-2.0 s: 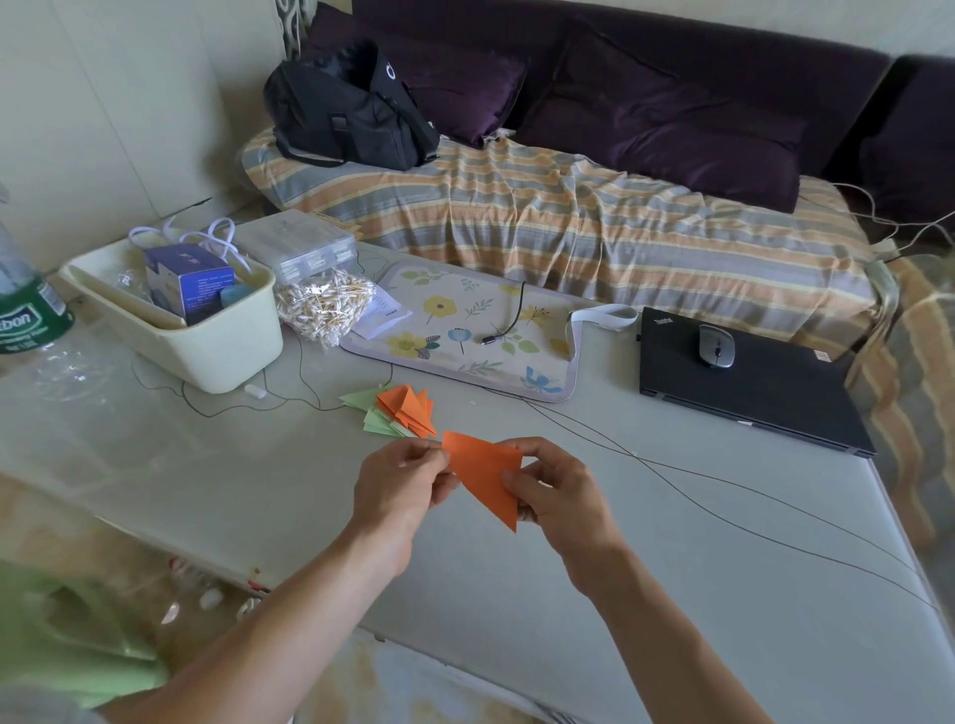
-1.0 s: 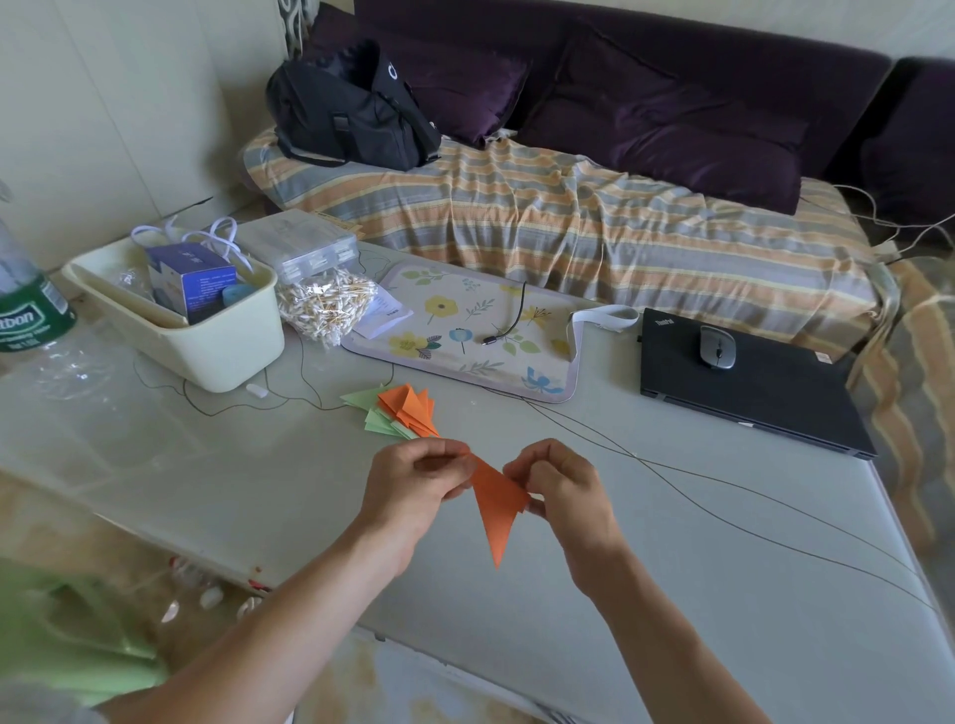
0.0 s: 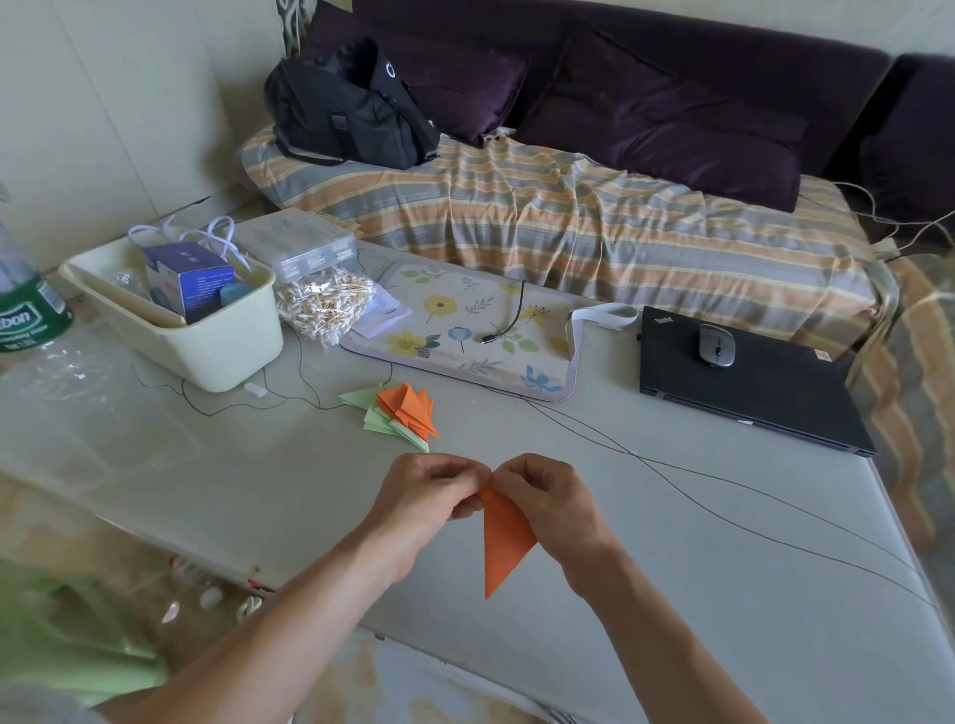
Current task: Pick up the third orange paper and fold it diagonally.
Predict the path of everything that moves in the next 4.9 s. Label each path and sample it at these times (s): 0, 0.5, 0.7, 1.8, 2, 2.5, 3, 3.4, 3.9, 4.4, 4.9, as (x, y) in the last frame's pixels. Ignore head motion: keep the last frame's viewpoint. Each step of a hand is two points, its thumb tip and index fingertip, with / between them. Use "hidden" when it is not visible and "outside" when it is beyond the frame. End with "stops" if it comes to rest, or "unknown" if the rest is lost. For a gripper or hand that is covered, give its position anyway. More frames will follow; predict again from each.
orange folded paper triangle: (504, 537) (474, 494) (473, 492) (474, 511) (472, 506) (469, 499) (506, 521) (507, 524) (503, 526) (495, 527) (493, 520)
left hand: (483, 472)/(488, 476) (457, 453)/(464, 467) (456, 451)/(463, 464) (458, 447)/(465, 468) (451, 446)/(458, 457) (447, 443)/(452, 458) (479, 469)/(470, 469) (485, 466)/(487, 468) (490, 473)/(488, 471) (475, 470)/(483, 476) (474, 457)/(478, 466)

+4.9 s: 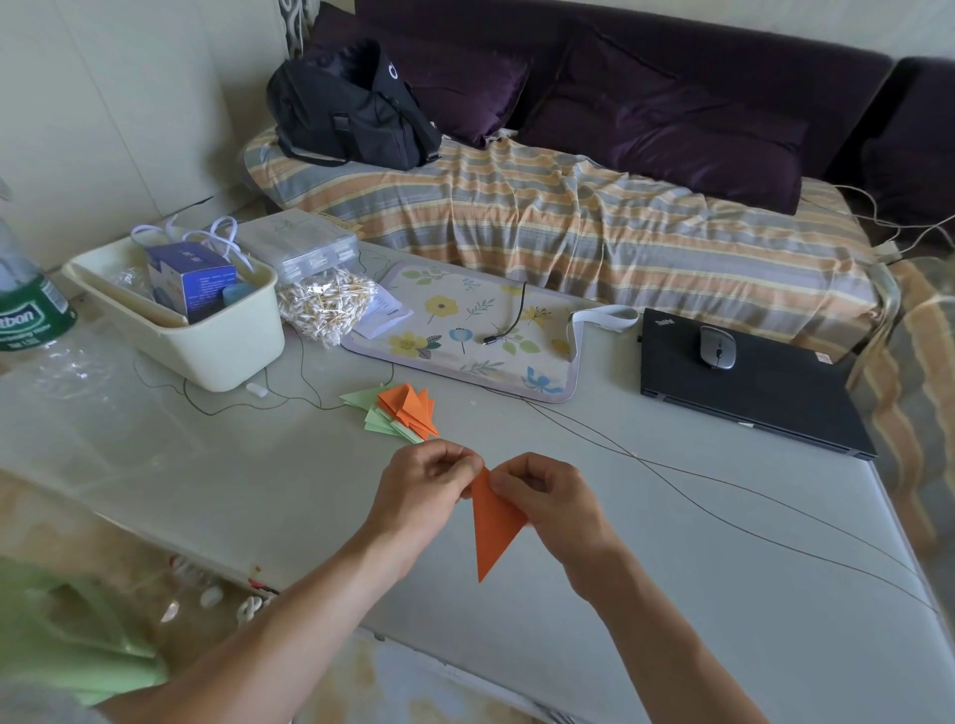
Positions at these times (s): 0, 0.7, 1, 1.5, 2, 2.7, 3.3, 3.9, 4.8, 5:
orange folded paper triangle: (494, 521) (490, 498) (490, 502) (486, 505) (495, 525) (484, 545) (500, 538) stops
left hand: (475, 457)/(479, 467) (473, 494)/(487, 453) (473, 494)/(489, 449) (470, 486)/(485, 461) (501, 489)/(490, 477) (475, 486)/(478, 492) (466, 477)/(475, 491) (477, 484)/(483, 492) (466, 483)/(474, 491) (467, 481)/(476, 486)

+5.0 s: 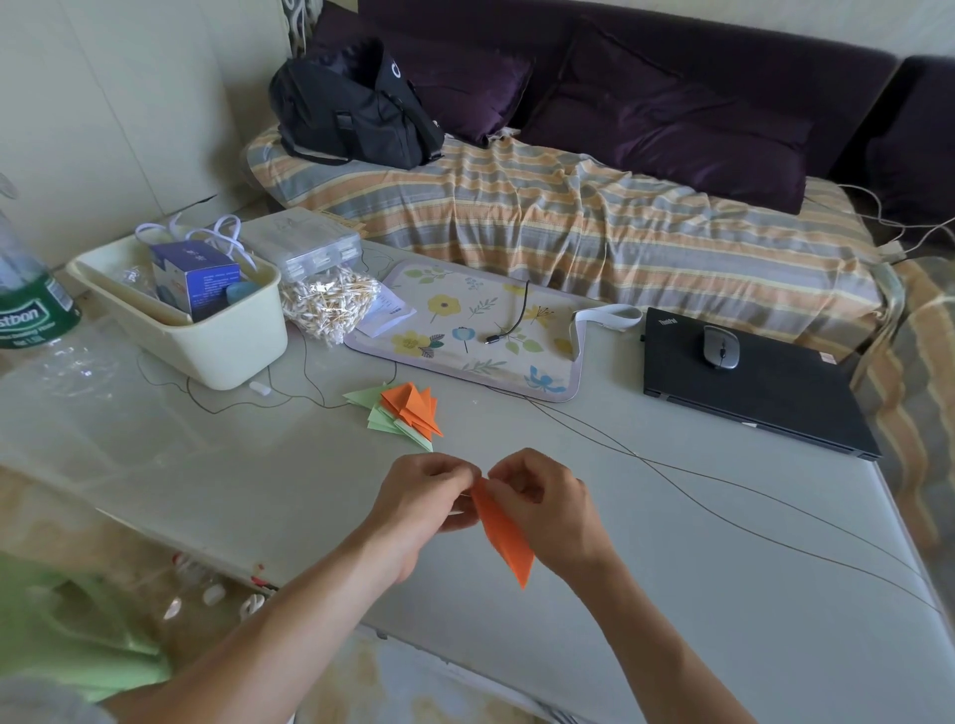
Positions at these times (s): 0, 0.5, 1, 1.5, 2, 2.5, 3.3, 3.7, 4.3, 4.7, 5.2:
orange folded paper triangle: (506, 536) (513, 530) (495, 503) (500, 515) (506, 527) (509, 525) (496, 498) (508, 503) (496, 501) (491, 505) (494, 531)
left hand: (471, 480)/(480, 485) (478, 482)/(484, 482) (453, 463)/(460, 465) (475, 465)/(479, 471) (475, 464)/(486, 480) (470, 464)/(483, 479) (462, 454)/(465, 466) (471, 480)/(470, 479) (478, 484)/(484, 483) (466, 465)/(467, 473) (465, 487)/(474, 493)
right hand: (491, 484)/(495, 487) (498, 482)/(498, 493) (516, 458)/(498, 488) (504, 475)/(498, 491) (494, 477)/(493, 493) (495, 476)/(495, 491) (512, 463)/(506, 484) (517, 462)/(518, 480) (520, 485)/(502, 488) (507, 485)/(502, 492) (491, 494)/(486, 500)

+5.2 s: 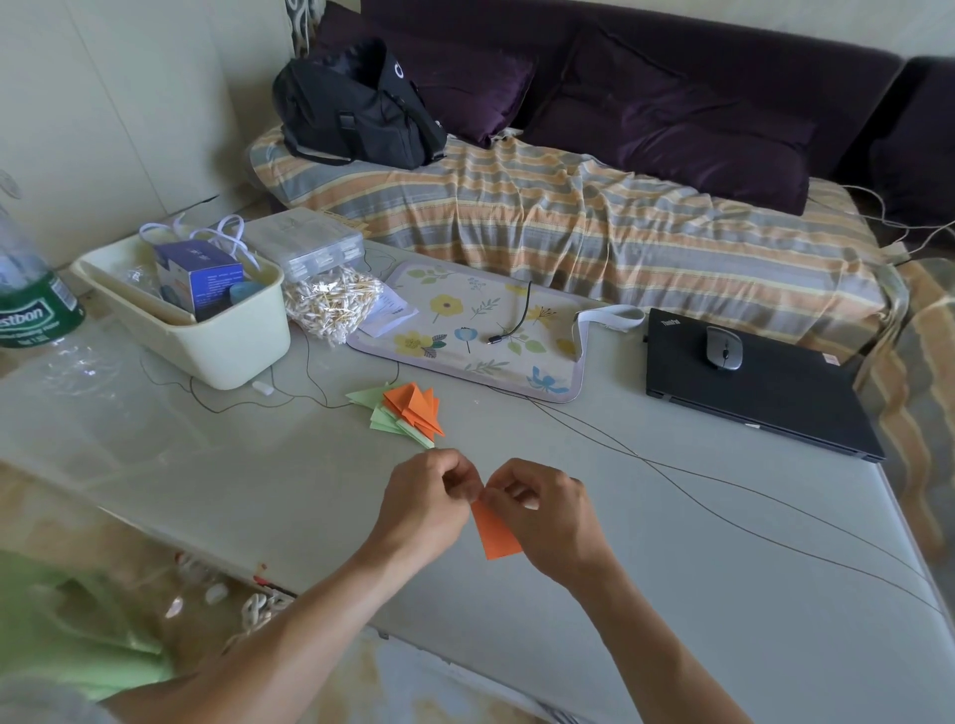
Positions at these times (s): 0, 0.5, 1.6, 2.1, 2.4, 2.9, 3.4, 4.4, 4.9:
orange folded paper triangle: (497, 531) (498, 517) (489, 518) (482, 512) (485, 510) (491, 505) (496, 520) (489, 507) (488, 497)
left hand: (468, 487)/(476, 494) (484, 478)/(483, 483) (478, 476)/(477, 490) (476, 481)/(477, 495) (474, 485)/(476, 494) (473, 475)/(474, 480) (472, 484)/(478, 488) (472, 473)/(468, 481) (464, 471)/(460, 478)
right hand: (494, 494)/(489, 500) (504, 485)/(501, 493) (510, 489)/(504, 500) (516, 488)/(510, 498) (527, 484)/(520, 494) (524, 481)/(514, 492) (506, 493)/(504, 503) (520, 484)/(514, 496) (528, 475)/(532, 488)

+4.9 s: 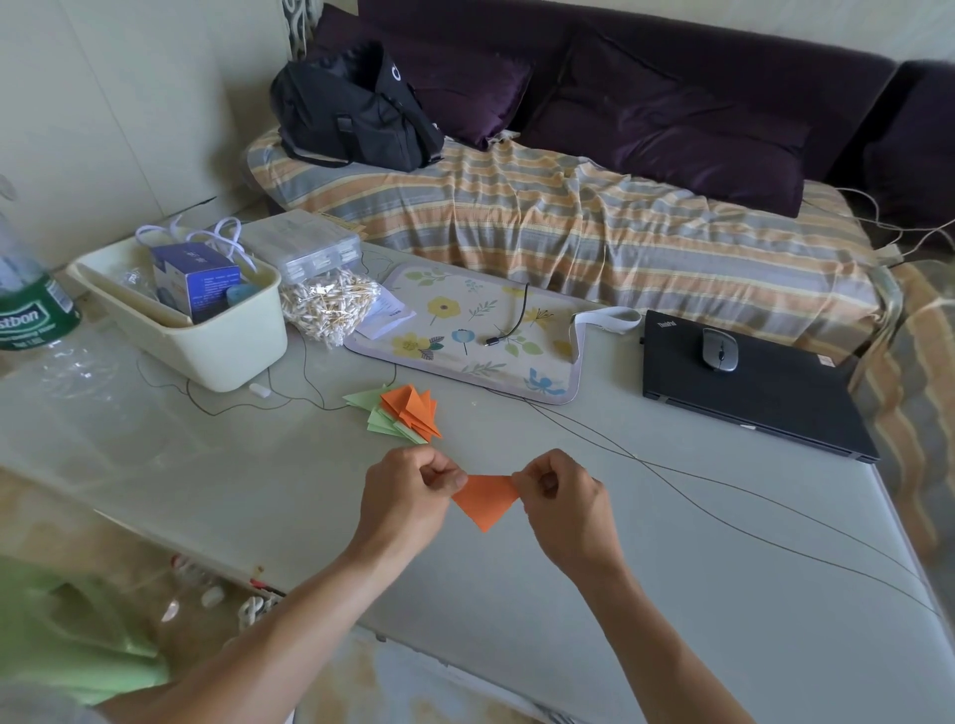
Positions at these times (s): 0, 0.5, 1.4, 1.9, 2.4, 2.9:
orange folded paper triangle: (485, 499) (462, 551) (465, 553) (472, 531) (471, 536) (474, 495)
left hand: (461, 473)/(457, 479) (479, 510)/(462, 464) (475, 496)/(476, 505) (471, 486)/(471, 495) (480, 489)/(465, 494) (465, 491)/(445, 501)
right hand: (525, 476)/(529, 490) (494, 491)/(490, 492) (495, 509)/(496, 515) (515, 496)/(502, 511) (497, 494)/(494, 504) (523, 486)/(515, 492)

